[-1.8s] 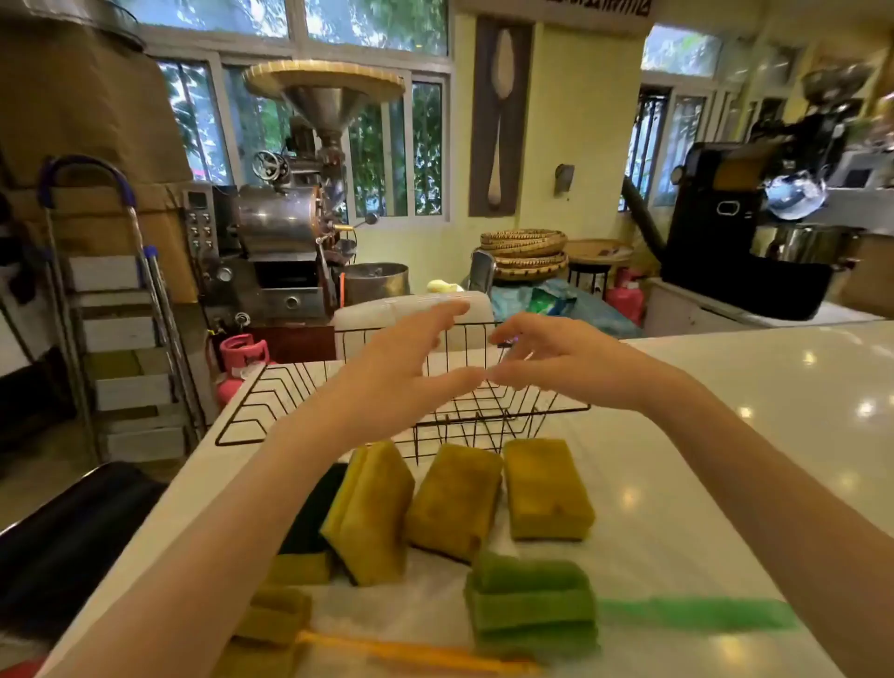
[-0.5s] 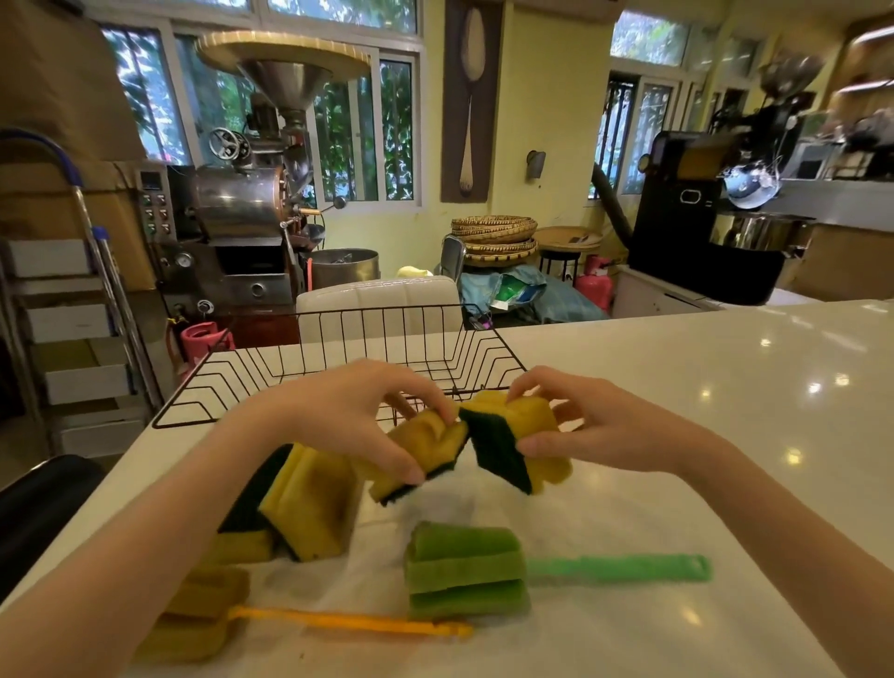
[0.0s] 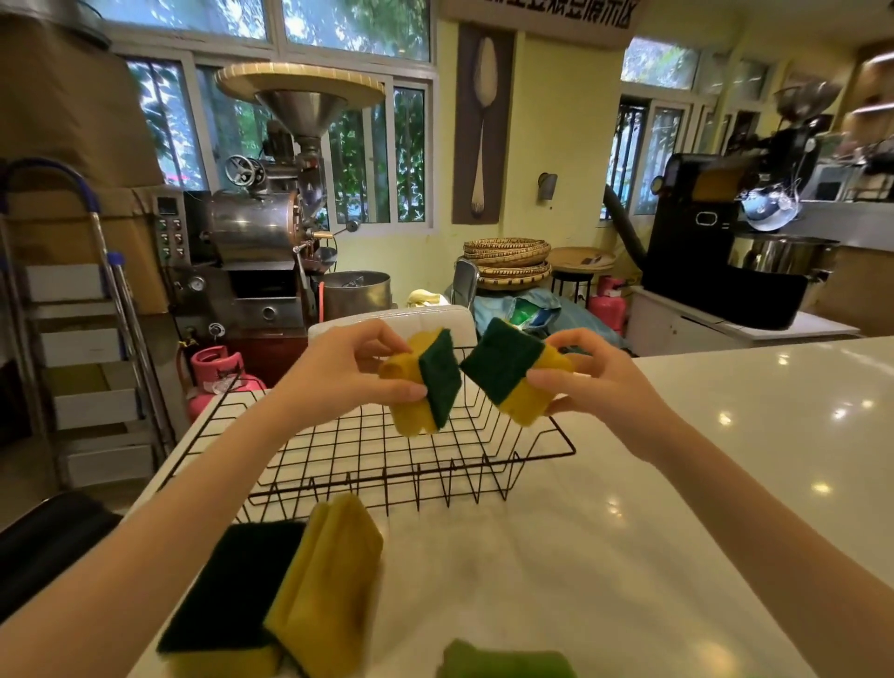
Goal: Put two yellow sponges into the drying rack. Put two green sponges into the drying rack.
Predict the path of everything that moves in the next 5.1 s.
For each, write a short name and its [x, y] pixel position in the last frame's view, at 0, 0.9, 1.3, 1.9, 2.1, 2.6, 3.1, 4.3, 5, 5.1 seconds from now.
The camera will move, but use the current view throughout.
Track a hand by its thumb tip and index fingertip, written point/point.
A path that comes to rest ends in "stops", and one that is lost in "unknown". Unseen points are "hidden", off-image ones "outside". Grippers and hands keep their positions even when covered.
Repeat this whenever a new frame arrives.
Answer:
yellow sponge with green scouring pad: [425, 382] [412, 408] [406, 414] [409, 412] [410, 411] [405, 424] stops
yellow sponge with green scouring pad: [514, 370] [457, 390] [454, 407] [449, 408] [451, 408] [455, 418] stops
yellow sponge with dark green pad: [235, 598] [235, 598] [235, 598] [235, 598] [235, 598] [235, 598] [235, 598] [308, 584] [300, 597] [288, 563]
yellow sponge with green scouring pad: [327, 587] [327, 587] [327, 587] [327, 587] [327, 587] [327, 587] [327, 587] [419, 570] [423, 555] [419, 528]
left hand: [422, 394]/[414, 359] [407, 428]/[393, 416] [400, 433]/[407, 390] [402, 426]/[404, 396] [403, 429]/[408, 399] [386, 422]/[398, 392] [268, 546]/[288, 477] [323, 636]/[346, 542] [302, 655]/[343, 566] [285, 610]/[334, 528]
right hand: [526, 375]/[534, 346] [474, 397]/[479, 375] [478, 425]/[467, 401] [460, 420]/[450, 401] [465, 416]/[445, 401] [436, 412]/[422, 376] [267, 637]/[256, 480] [410, 619]/[406, 551] [413, 600]/[389, 522] [412, 566]/[384, 497]

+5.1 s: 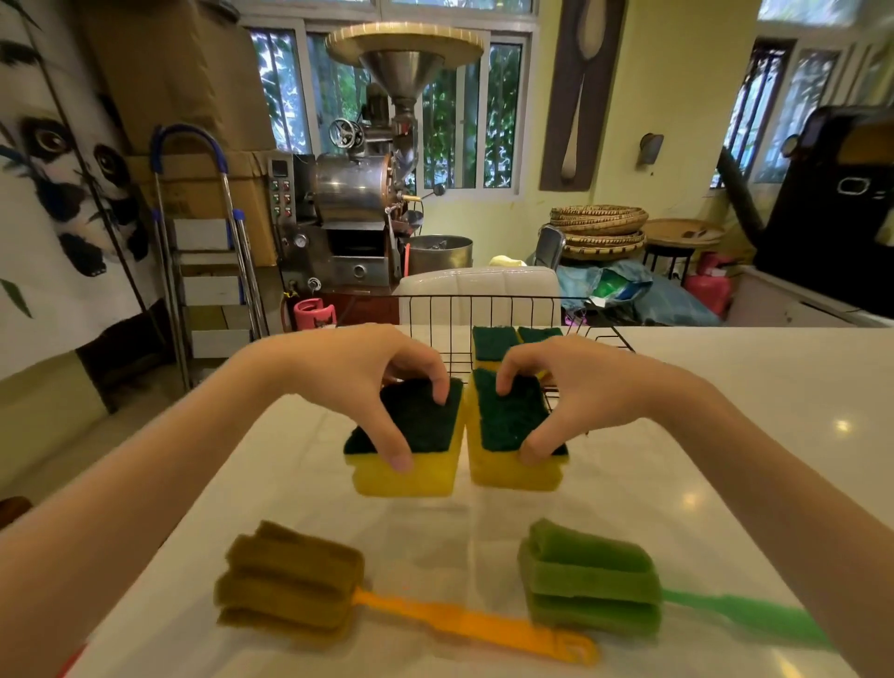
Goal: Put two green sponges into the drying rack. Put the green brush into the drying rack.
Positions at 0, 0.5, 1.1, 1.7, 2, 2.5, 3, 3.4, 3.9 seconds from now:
yellow sponge with dark green pad: [407, 436] [405, 332] [395, 353] stops
yellow sponge with green scouring pad: [514, 429] [492, 314] [451, 330] [449, 353] stops
green sponge brush: [643, 590] [643, 590] [643, 590] [643, 590] [643, 590] [643, 590] [643, 590] [643, 590] [632, 536]
left hand: [413, 457]/[451, 406] [416, 341]/[437, 302] [402, 368]/[417, 331] [403, 369]/[417, 334] [406, 365]/[419, 336] [444, 352]/[452, 309] [591, 504]/[598, 378] [653, 622]/[668, 511] [630, 543]/[647, 500]
right hand: [512, 449]/[488, 394] [489, 326]/[475, 286] [451, 345]/[439, 306] [442, 364]/[435, 331] [441, 362]/[434, 332] [459, 348]/[451, 294] [563, 445]/[558, 342] [710, 633]/[661, 537] [704, 567]/[694, 551]

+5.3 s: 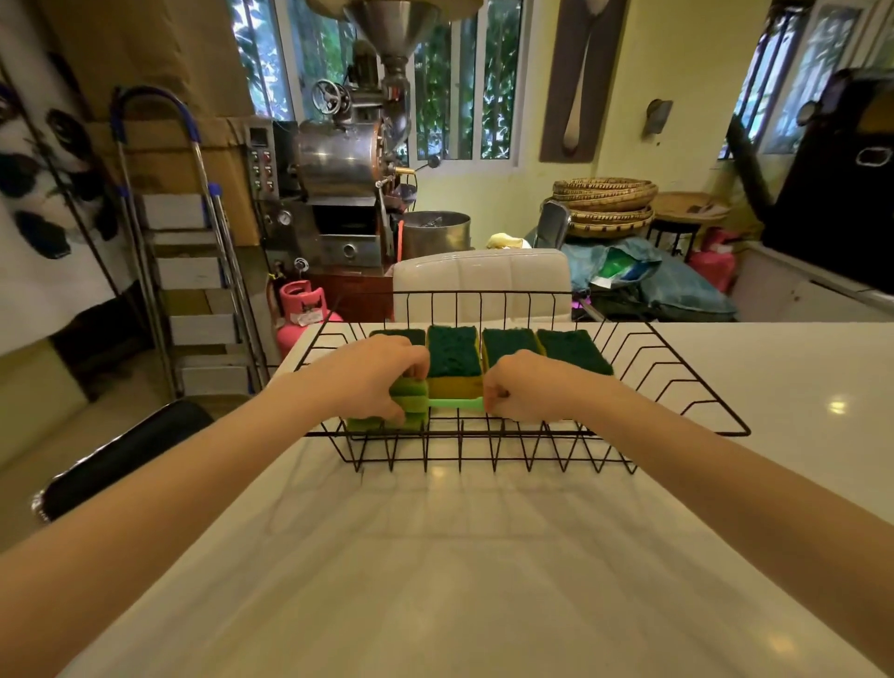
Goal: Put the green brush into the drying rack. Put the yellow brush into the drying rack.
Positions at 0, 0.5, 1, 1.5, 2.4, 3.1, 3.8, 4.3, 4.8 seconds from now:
yellow sponge brush with orange handle: outside outside outside outside [451, 393] [575, 208] [565, 292] [564, 396] [552, 432]
left hand: [412, 417]/[428, 376] [419, 409]/[430, 373] [407, 476]/[424, 384] outside [462, 410]/[477, 342] [472, 257]/[541, 349] [457, 360]/[476, 348] [456, 398]/[487, 382] [495, 416]/[449, 449]
right hand: [491, 403]/[481, 403] [507, 405]/[476, 402] [407, 570]/[376, 445] outside [503, 410]/[481, 388] [544, 263]/[539, 246] [603, 299]/[575, 282] [591, 392]/[586, 373] [573, 425]/[571, 420]

